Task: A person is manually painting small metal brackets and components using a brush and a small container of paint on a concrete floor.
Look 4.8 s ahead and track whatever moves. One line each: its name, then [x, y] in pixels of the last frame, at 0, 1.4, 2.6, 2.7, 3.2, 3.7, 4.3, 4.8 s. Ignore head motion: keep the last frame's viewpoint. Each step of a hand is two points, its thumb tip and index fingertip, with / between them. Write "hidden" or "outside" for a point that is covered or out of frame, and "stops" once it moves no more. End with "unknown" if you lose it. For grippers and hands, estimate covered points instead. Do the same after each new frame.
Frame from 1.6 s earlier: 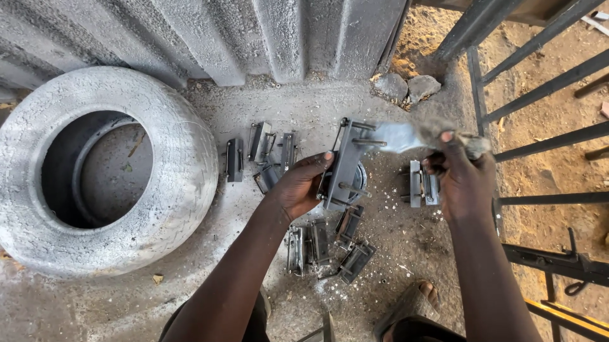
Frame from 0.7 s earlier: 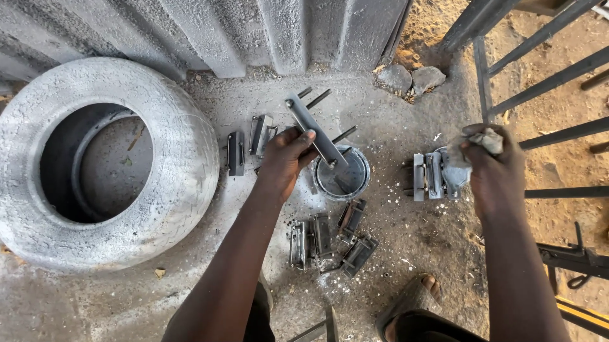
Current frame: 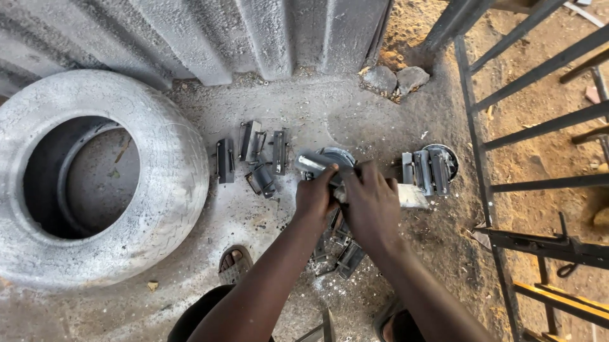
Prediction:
paintbrush with rag-wrapped handle: [392, 196] [441, 223] [400, 179] [401, 180] [383, 212] [358, 216] [437, 230] [382, 235]
gray metal bracket with pins: [322, 168] [379, 180] [403, 163] [404, 164] [402, 172] stops
metal angle bracket with holes: [338, 226] [338, 226] [338, 226] [338, 226] [338, 226] [347, 219] [399, 218] [352, 216]
U-shaped metal rod handle: hidden hidden hidden hidden hidden hidden [399, 218] [358, 218]
left hand: [343, 162]/[325, 182] [380, 183]/[370, 192] [368, 177]/[359, 184] [368, 179]/[358, 185] [368, 173]/[356, 177] [362, 168]/[349, 172] [408, 196]/[385, 196] [357, 187]/[350, 187]
right hand: [338, 197]/[341, 173] [373, 211]/[390, 190] [389, 184]/[403, 183] [392, 186]/[403, 184] [369, 202]/[373, 202] [356, 219]/[360, 217] [398, 202]/[405, 191] [360, 233]/[368, 221]

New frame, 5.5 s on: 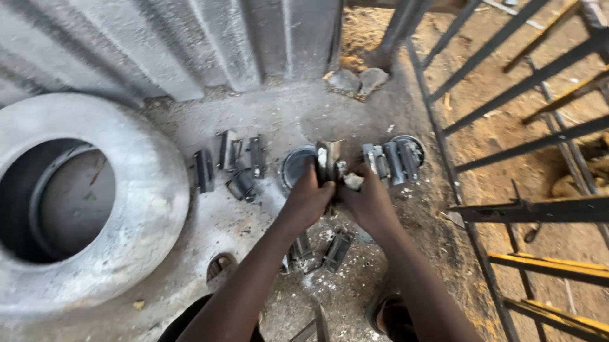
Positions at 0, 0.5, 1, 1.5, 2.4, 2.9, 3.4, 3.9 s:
paintbrush with rag-wrapped handle: [355, 183] [354, 202] [374, 198] [366, 182] [357, 182] [352, 191] [375, 187] [394, 193]
metal angle bracket with holes: [328, 169] [308, 159] [322, 160] [300, 168] [321, 163] [300, 162] [307, 177] [338, 172]
U-shaped metal rod handle: [331, 183] [333, 180] [353, 185] [355, 166] [343, 186] [338, 172] [350, 197] [355, 242]
left hand: [337, 183]/[314, 157] [319, 167]/[309, 142] [329, 174]/[320, 151] [297, 163]/[296, 152] [321, 167]/[321, 168] [300, 163]/[303, 164] [316, 164]/[315, 166] [321, 162]/[328, 178]
right hand: [337, 186]/[345, 173] [327, 190]/[342, 171] [353, 185]/[346, 175] [345, 188]/[350, 181] [336, 190]/[350, 182] [334, 197]/[342, 187] [361, 197]/[365, 180] [380, 160]/[383, 158]

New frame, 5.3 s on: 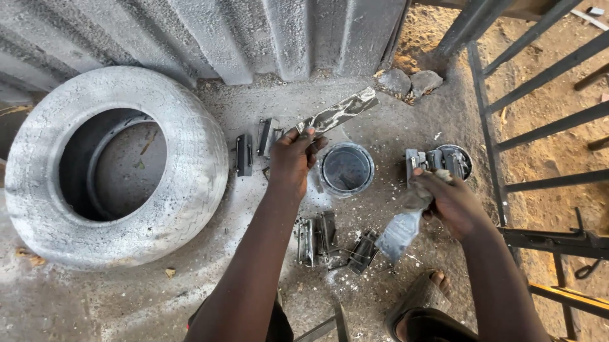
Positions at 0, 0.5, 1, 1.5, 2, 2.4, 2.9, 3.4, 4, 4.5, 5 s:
paintbrush with rag-wrapped handle: [413, 211] [385, 176] [367, 167] [341, 169] [353, 167] [357, 159] [348, 159] [364, 158] [365, 165] [370, 162] [382, 154]
metal angle bracket with holes: [333, 115] [311, 104] [313, 102] [320, 96] [322, 100] [323, 102] [324, 102] [325, 97] [327, 98] [333, 111] [331, 114]
left hand: [312, 131]/[313, 131] [291, 125]/[290, 125] [298, 124]/[294, 120] [302, 121]/[295, 116] [303, 125]/[302, 120] [304, 126]/[300, 120] [306, 126]/[299, 120] [304, 121]/[299, 115] [305, 121]/[301, 113] [305, 123]/[297, 121] [305, 126]/[301, 125]
right hand: [416, 174]/[417, 185] [397, 173]/[400, 165] [367, 167]/[374, 164] [344, 174]/[341, 161] [354, 170]/[362, 162] [354, 162]/[360, 163] [345, 160]/[351, 161] [367, 156]/[372, 156] [376, 160]/[374, 167] [374, 160]/[375, 165] [381, 150]/[387, 156]

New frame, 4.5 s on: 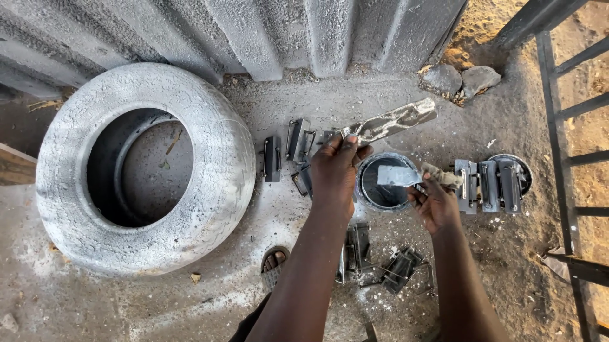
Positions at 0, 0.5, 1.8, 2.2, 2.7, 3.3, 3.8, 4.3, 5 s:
paintbrush with rag-wrapped handle: [421, 177] [436, 169] [501, 156] [483, 153] [494, 151] [534, 145] [570, 147] [488, 151] [549, 154]
metal angle bracket with holes: [388, 123] [386, 128] [429, 160] [428, 159] [429, 156] [421, 150] [419, 145] [425, 158] [436, 174]
left hand: [354, 139]/[342, 132] [356, 143]/[347, 138] [393, 160]/[386, 156] [395, 155]/[392, 151] [391, 155]/[392, 150] [384, 151]/[383, 145] [376, 147]/[367, 136] [399, 157]/[390, 149] [405, 169]/[413, 166]
right hand: [426, 176]/[425, 181] [435, 165]/[440, 170] [515, 152]/[512, 157] [498, 152]/[494, 156] [506, 148]/[503, 148] [549, 139]/[549, 129] [571, 140]/[582, 132] [497, 144]/[495, 135] [543, 146]/[543, 146]

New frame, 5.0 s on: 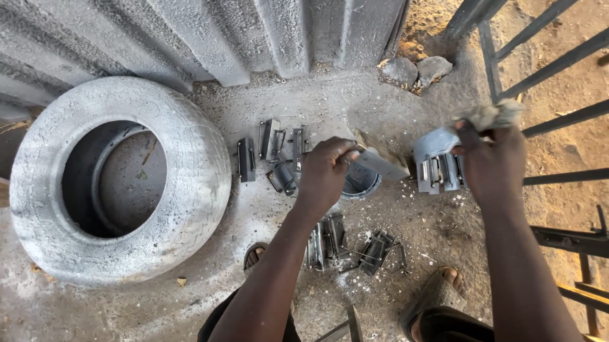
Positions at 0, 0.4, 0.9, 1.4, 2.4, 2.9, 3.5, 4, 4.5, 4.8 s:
paintbrush with rag-wrapped handle: [463, 130] [451, 113] [446, 118] [452, 117] [462, 130] [471, 131] [462, 111] [493, 127] [430, 125] [467, 128]
metal angle bracket with holes: [379, 158] [396, 169] [397, 159] [398, 161] [375, 144] [368, 139] [402, 174] [371, 139] [375, 151] [373, 144]
left hand: [352, 156]/[359, 152] [371, 164]/[376, 167] [365, 154]/[368, 156] [366, 155]/[371, 153] [340, 138]/[347, 137] [333, 136]/[341, 134] [378, 163]/[378, 166] [340, 138]/[345, 135] [340, 149]/[337, 142] [335, 142]/[331, 131]
right hand: [457, 124]/[459, 124] [454, 105]/[458, 101] [457, 112]/[458, 108] [458, 113]/[467, 105] [464, 122]/[470, 120] [468, 124]/[473, 124] [460, 105]/[470, 102] [490, 116]/[493, 117] [432, 121]/[436, 115] [463, 121]/[467, 123]

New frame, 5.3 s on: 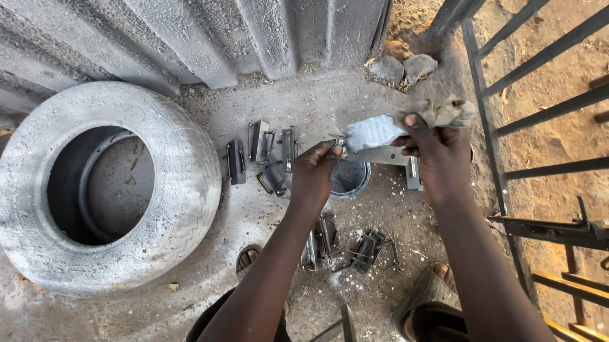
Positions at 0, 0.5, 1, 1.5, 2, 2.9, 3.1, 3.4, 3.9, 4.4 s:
paintbrush with rag-wrapped handle: [409, 124] [441, 113] [452, 115] [448, 117] [456, 114] [468, 112] [470, 113] [452, 120] [343, 166] [339, 169]
metal angle bracket with holes: [376, 152] [348, 134] [336, 139] [327, 179] [296, 173] [328, 179] [338, 166] [318, 131] [323, 116] [319, 120]
left hand: [341, 149]/[347, 143] [314, 141]/[306, 133] [306, 139]/[298, 135] [311, 159]/[318, 163] [289, 167]/[281, 170] [309, 182]/[312, 192] [317, 173]/[314, 179] [299, 151]/[296, 149] [304, 140]/[305, 144] [297, 144]/[301, 145]
right hand: [409, 122]/[409, 120] [445, 111]/[448, 107] [446, 114]/[446, 110] [441, 116]/[439, 115] [453, 108]/[451, 99] [467, 106]/[466, 104] [471, 106]/[470, 100] [449, 113]/[447, 112] [346, 174]/[352, 160] [341, 173]/[344, 163]

